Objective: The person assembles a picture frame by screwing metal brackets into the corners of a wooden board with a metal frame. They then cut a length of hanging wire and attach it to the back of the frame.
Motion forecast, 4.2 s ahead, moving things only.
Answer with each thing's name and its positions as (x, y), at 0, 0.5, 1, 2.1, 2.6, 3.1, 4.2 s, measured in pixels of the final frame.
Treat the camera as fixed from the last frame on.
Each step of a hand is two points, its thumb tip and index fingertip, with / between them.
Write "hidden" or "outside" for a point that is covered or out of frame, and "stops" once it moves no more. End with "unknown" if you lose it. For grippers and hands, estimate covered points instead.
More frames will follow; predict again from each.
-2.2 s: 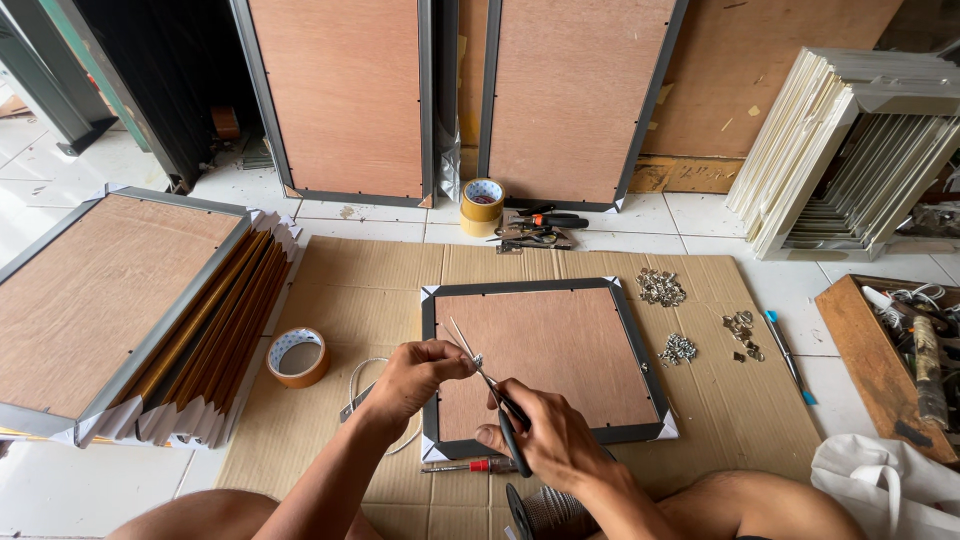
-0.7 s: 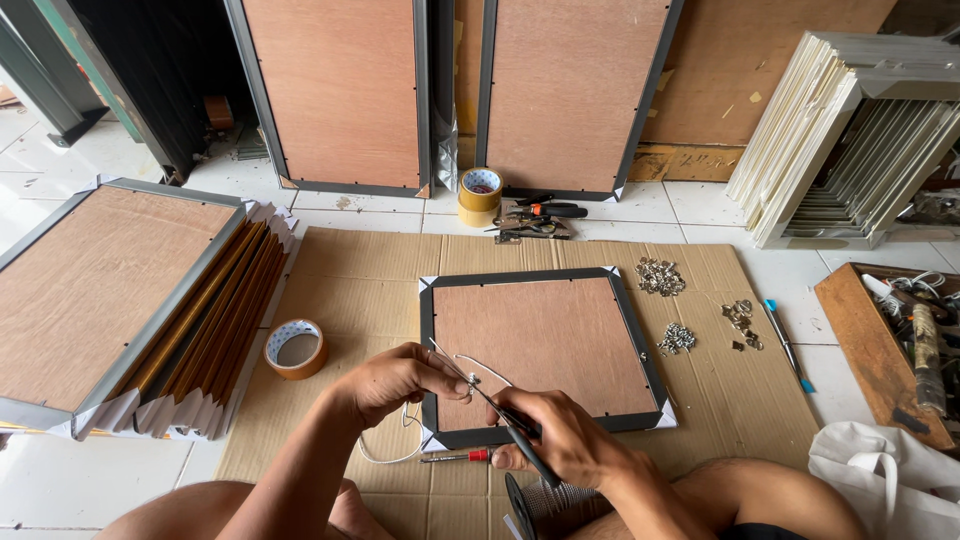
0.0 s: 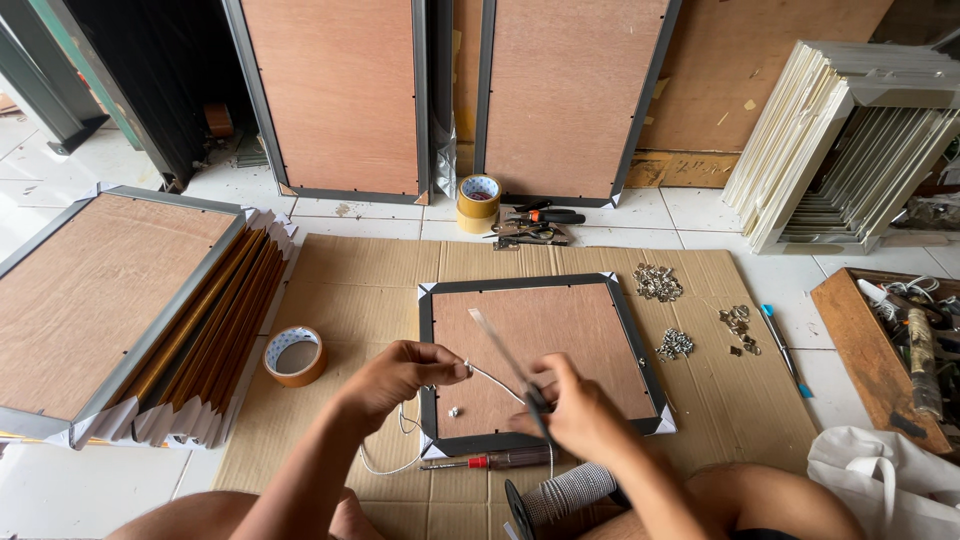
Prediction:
black-handled scissors: (530, 390) (562, 362) (569, 383) stops
length of white hanging cord: (378, 468) (364, 402) (361, 403) (367, 390) (447, 427) (447, 425) (542, 358)
left hand: (466, 374)/(465, 376) (472, 351)/(479, 353) (453, 349)/(471, 338) (467, 342)/(474, 343) (462, 343)/(465, 352) (459, 339)/(456, 357) (424, 399)/(429, 383)
right hand: (507, 430)/(532, 373) (588, 370)/(572, 360) (602, 369)/(591, 387) (467, 346)/(458, 347) (467, 353)/(453, 364) (462, 351)/(450, 364) (449, 364)/(443, 368)

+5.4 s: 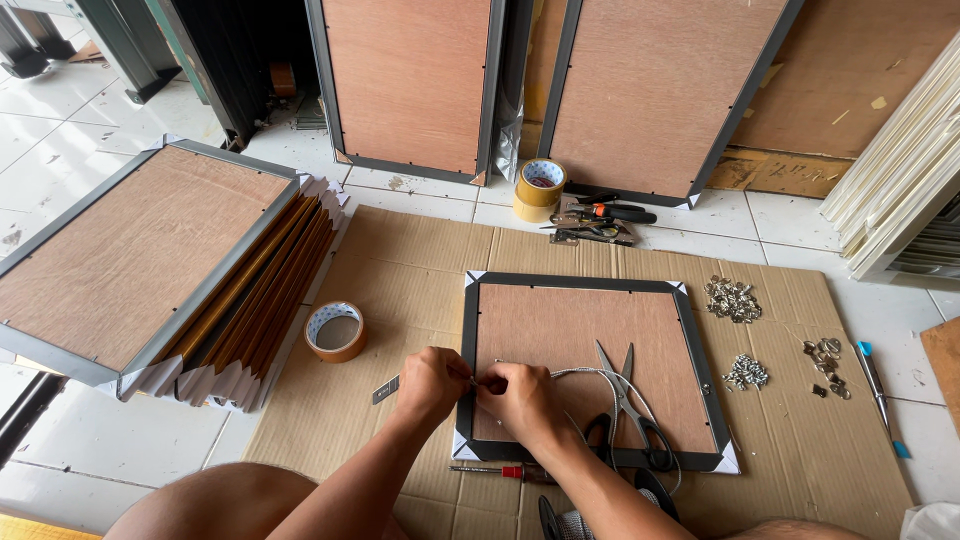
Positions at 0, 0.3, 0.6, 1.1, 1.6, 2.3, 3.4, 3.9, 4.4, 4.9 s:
length of white hanging cord: (591, 370) (589, 371) (590, 370) (590, 369) (591, 370) (589, 371) (587, 371) (588, 372) (531, 385) (579, 386)
left hand: (457, 385)/(469, 378) (456, 379)/(472, 382) (452, 378)/(474, 382) (458, 378)/(470, 381) (464, 389)/(475, 381) (459, 379)/(474, 382) (449, 387)/(459, 350) (452, 373)/(456, 365) (459, 341)/(461, 331) (490, 358)/(495, 350)
right hand: (483, 389)/(480, 388) (482, 392)/(478, 390) (480, 390)/(485, 393) (481, 390)/(482, 388) (481, 383)/(480, 384) (482, 391)/(483, 390) (478, 382)/(481, 386) (480, 393)/(473, 382) (562, 388)/(577, 405) (644, 378)/(636, 362)

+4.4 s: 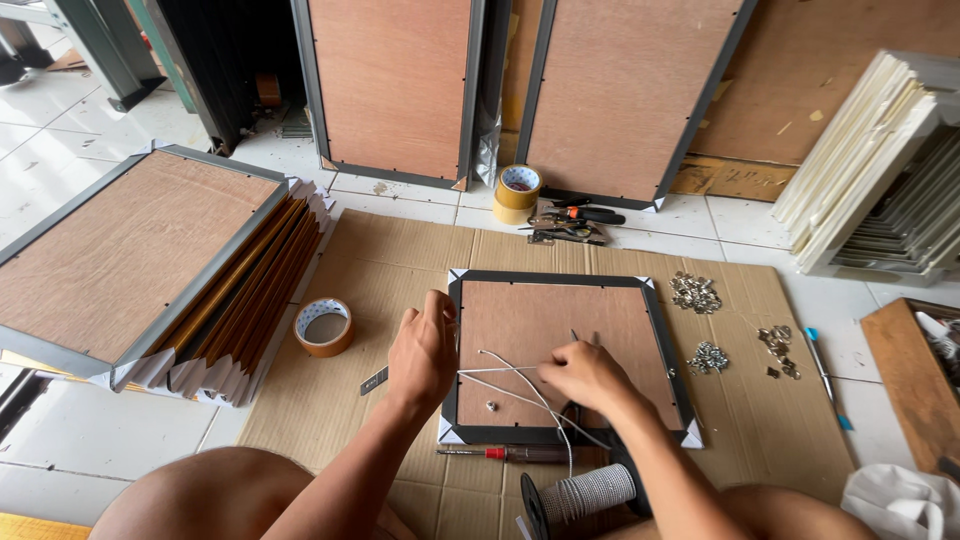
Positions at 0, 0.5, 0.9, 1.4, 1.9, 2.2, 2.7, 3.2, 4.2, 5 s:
black-handled scissors: (579, 418) (579, 418) (579, 418) (579, 418) (579, 418) (579, 418) (579, 418) (562, 397) hidden (571, 453)
length of white hanging cord: (513, 369) (557, 370) (566, 341) (554, 365) (571, 346) (541, 347) (539, 340) (524, 351) (540, 346) (544, 352)
left hand: (445, 328)/(447, 319) (474, 343)/(479, 335) (477, 348)/(487, 339) (478, 341)/(487, 342) (482, 339)/(492, 342) (506, 346)/(509, 342) (515, 340)/(515, 325) (505, 360)/(499, 373) (534, 356)/(514, 373) (471, 415)/(458, 351)
right hand: (541, 372)/(556, 388) (617, 364)/(609, 350) (574, 389)/(588, 380) (581, 469)/(586, 450) (627, 342)/(616, 340) (569, 351)/(553, 337) (564, 333)/(551, 341) (550, 380)/(575, 354) (490, 396)/(498, 392) (633, 318)/(615, 316)

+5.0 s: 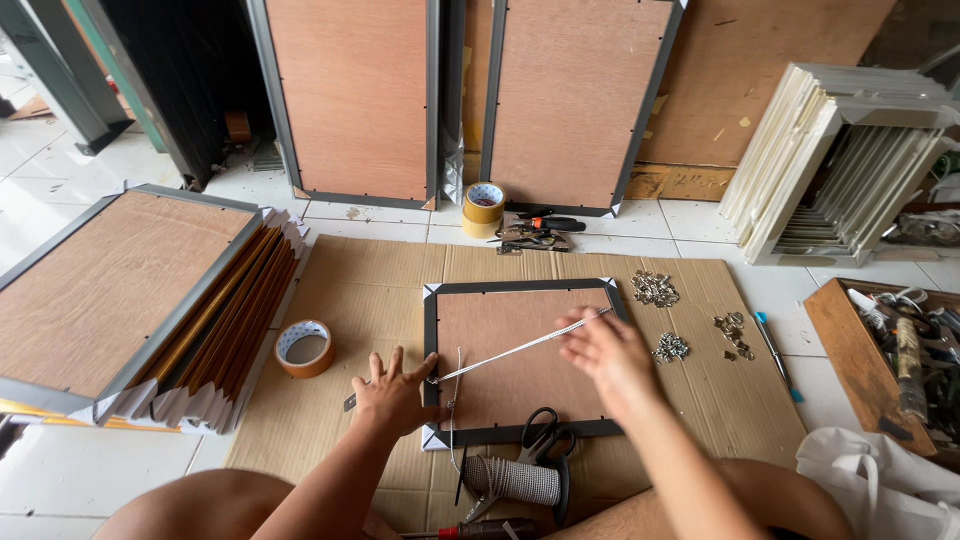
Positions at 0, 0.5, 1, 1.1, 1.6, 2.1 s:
length of white hanging cord: (513, 351) (587, 356) (610, 396) (609, 400) (601, 407) (597, 408)
left hand: (450, 418)/(434, 359) (534, 351)/(538, 344) (623, 367)/(624, 375) (620, 364)/(620, 373) (623, 366)/(624, 371) (632, 367)/(630, 364)
right hand: (589, 311)/(574, 312) (675, 330)/(668, 326) (658, 384)/(660, 380) (656, 384)/(657, 380) (652, 391)/(655, 400) (648, 388)/(652, 405)

